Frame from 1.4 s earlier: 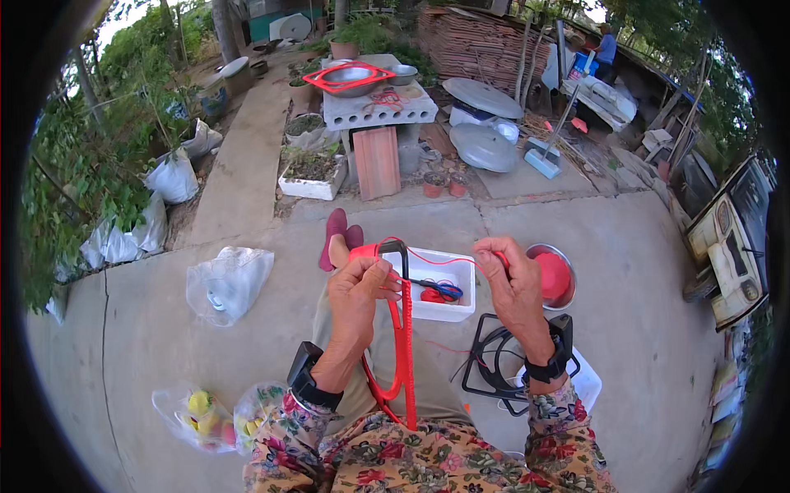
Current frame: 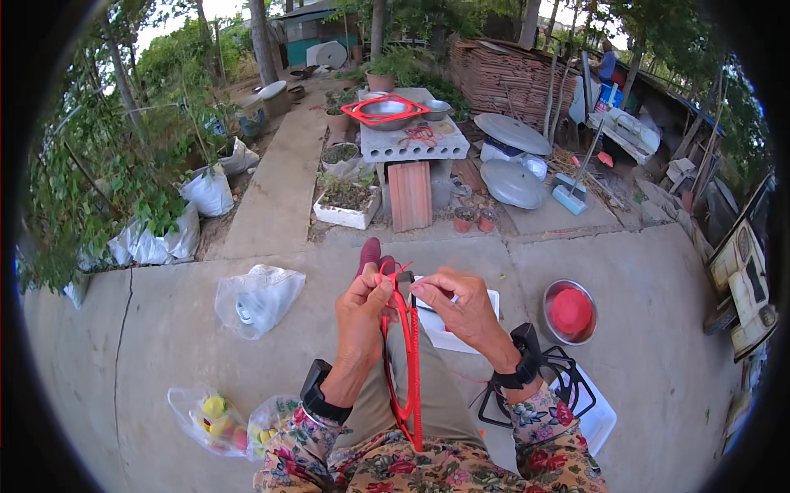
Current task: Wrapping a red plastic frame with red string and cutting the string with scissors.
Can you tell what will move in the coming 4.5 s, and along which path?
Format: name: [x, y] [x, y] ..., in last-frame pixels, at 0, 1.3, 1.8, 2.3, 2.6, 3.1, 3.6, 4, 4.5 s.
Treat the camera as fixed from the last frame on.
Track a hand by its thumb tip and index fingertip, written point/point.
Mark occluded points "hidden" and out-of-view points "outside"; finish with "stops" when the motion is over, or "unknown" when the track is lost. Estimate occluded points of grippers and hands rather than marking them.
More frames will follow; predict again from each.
red and black plastic frame: [404, 355] [417, 367] [408, 359] [414, 360] [421, 361] stops
red string: [397, 271] [526, 328] [525, 329] [557, 346] [555, 324] [434, 288] [457, 300] [459, 308] [475, 305]
left hand: [386, 282]/[392, 285] [424, 292]/[425, 284] [413, 299]/[435, 298] [438, 310]/[447, 320] [448, 312]/[455, 311] [441, 303]/[448, 291] [444, 296]/[450, 295] [447, 303]/[457, 304] [446, 308]/[459, 306]
right hand: [422, 291]/[420, 276] [642, 317]/[629, 324] [665, 314]/[651, 323] [698, 345]/[687, 351] [665, 293]/[657, 300] [457, 299]/[466, 297] [478, 306]/[471, 299] [462, 307]/[454, 300] [490, 313]/[489, 308]

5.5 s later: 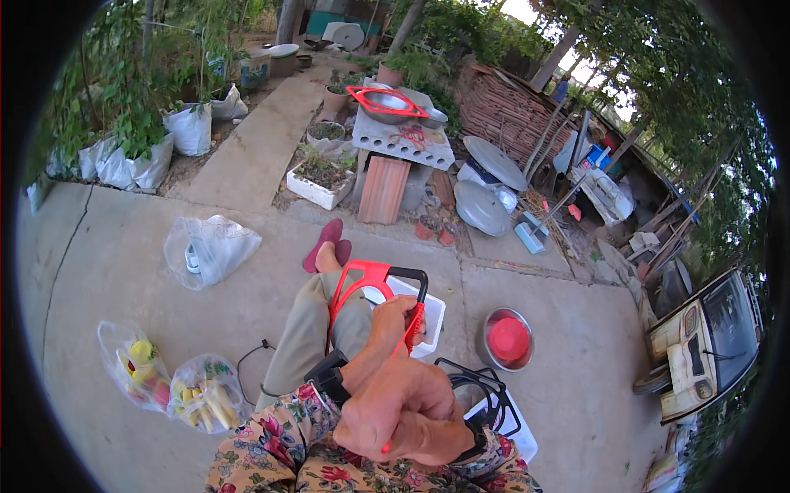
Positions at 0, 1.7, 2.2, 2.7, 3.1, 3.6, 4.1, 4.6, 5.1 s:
red and black plastic frame: [374, 327] [370, 338] stops
red string: [402, 345] [394, 282] [381, 248] [445, 278] [453, 305] [453, 334] [471, 322] [426, 306] [401, 262]
left hand: [413, 299]/[421, 301] [391, 275]/[392, 283] [390, 256]/[392, 263] [411, 249]/[410, 253] [389, 264]/[392, 261] [396, 279]/[414, 287] [397, 290]/[405, 303] [387, 269]/[390, 263] [379, 247]/[382, 250]
right hand: [404, 436]/[389, 437] [404, 285]/[404, 280] [400, 271]/[402, 260] [491, 282]/[484, 278] [544, 316]/[531, 316] [531, 368]/[522, 366] [567, 336]/[557, 335] [454, 287]/[454, 283] [410, 268]/[410, 259]

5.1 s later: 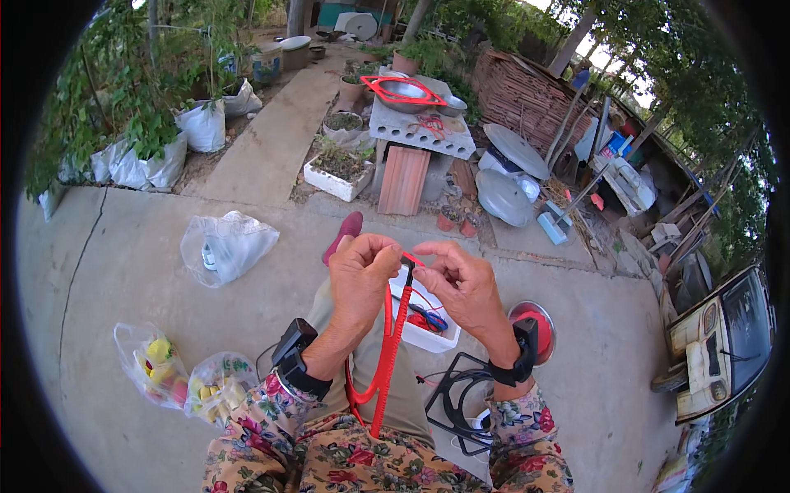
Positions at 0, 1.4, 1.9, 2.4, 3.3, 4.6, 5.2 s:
red string: [417, 264] [448, 281] [440, 330] [437, 297] [428, 261] [414, 264] [420, 273]
left hand: [394, 248]/[397, 251] [421, 292]/[427, 283] [417, 287]/[430, 293] [414, 300]/[416, 273] [405, 270]/[412, 275] [396, 265]/[398, 275] [390, 258]/[398, 271]
right hand: [426, 271]/[427, 261] [488, 276]/[479, 272] [503, 329]/[492, 326] [512, 277]/[499, 276] [473, 268]/[467, 262] [432, 274]/[437, 258] [434, 274]/[437, 270]

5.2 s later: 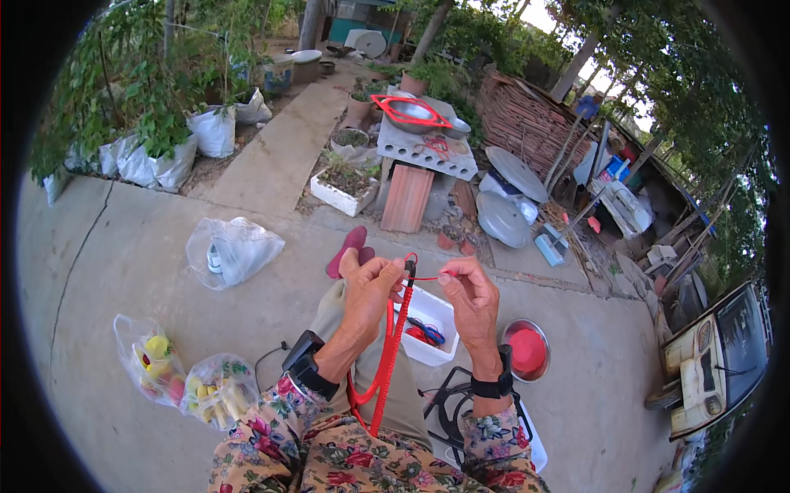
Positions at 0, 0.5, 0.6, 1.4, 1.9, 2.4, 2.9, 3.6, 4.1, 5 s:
red string: [427, 279] [462, 309] [471, 312] [485, 310] [422, 284] [422, 288] [426, 291] [436, 293] [425, 312] [426, 279]
left hand: [399, 265]/[406, 277] [411, 276]/[426, 293] [413, 277]/[428, 293] [420, 294]/[430, 296] [411, 279]/[413, 271] [418, 281]/[420, 276] [413, 287]/[422, 288] [417, 295]/[426, 289] [424, 290]/[438, 295] [416, 284]/[418, 287]
right hand: [440, 280]/[442, 277] [516, 298]/[511, 293] [527, 303]/[521, 300] [540, 297]/[538, 295] [432, 277]/[434, 274] [431, 283]/[436, 278] [440, 297]/[436, 290] [453, 302]/[455, 299] [410, 346]/[411, 341] [442, 288]/[440, 284]

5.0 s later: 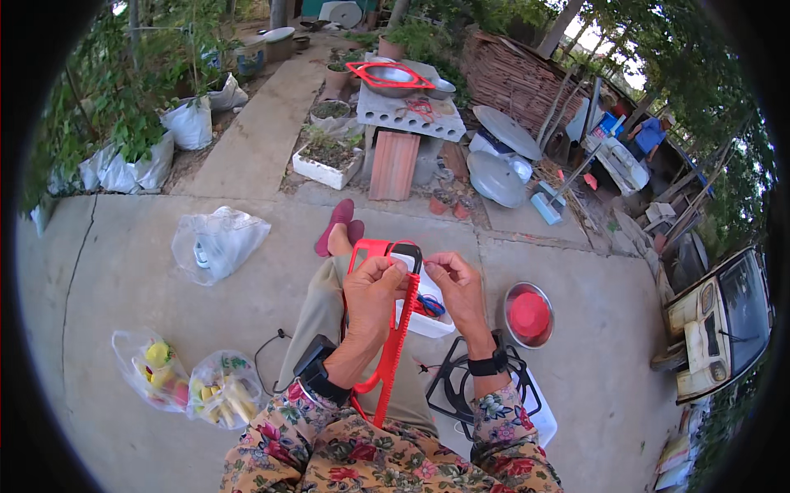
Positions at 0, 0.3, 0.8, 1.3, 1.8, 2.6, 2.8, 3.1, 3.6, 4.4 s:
red string: [412, 256] [399, 248] [385, 246] [420, 250] [445, 291] [438, 277] [433, 272] [431, 275] [439, 271] [438, 268]
left hand: [401, 263]/[404, 266] [394, 267]/[398, 266] [382, 258]/[386, 260] [379, 256]/[393, 261] [414, 268]/[432, 274] [421, 283]/[428, 275] [426, 278]/[430, 270] [425, 272]/[431, 268] [421, 274]/[430, 275] [423, 277]/[436, 285]
right hand: [432, 264]/[429, 259] [406, 267]/[399, 260] [403, 261]/[400, 251] [446, 241]/[443, 240] [487, 282]/[482, 278] [448, 268]/[450, 263] [441, 270]/[444, 265] [436, 273]/[440, 266] [457, 282]/[453, 277] [445, 280]/[441, 278]

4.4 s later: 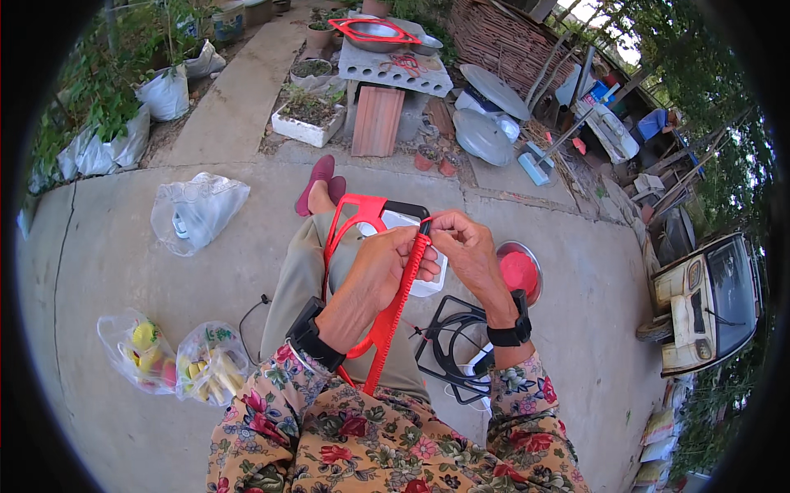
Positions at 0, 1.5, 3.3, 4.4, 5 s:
red and black plastic frame: [374, 288] [353, 290] [375, 278] [376, 279] [381, 277]
red string: [427, 222] [412, 277] [422, 248] [430, 248] [436, 247]
left hand: [411, 231]/[426, 240] [379, 245]/[402, 255] [407, 244]/[414, 239] [414, 234]/[419, 241] [415, 238]/[428, 245]
right hand: [435, 235]/[431, 232] [451, 285]/[443, 281] [437, 261]/[440, 238] [441, 253]/[428, 247] [447, 257]/[442, 256]

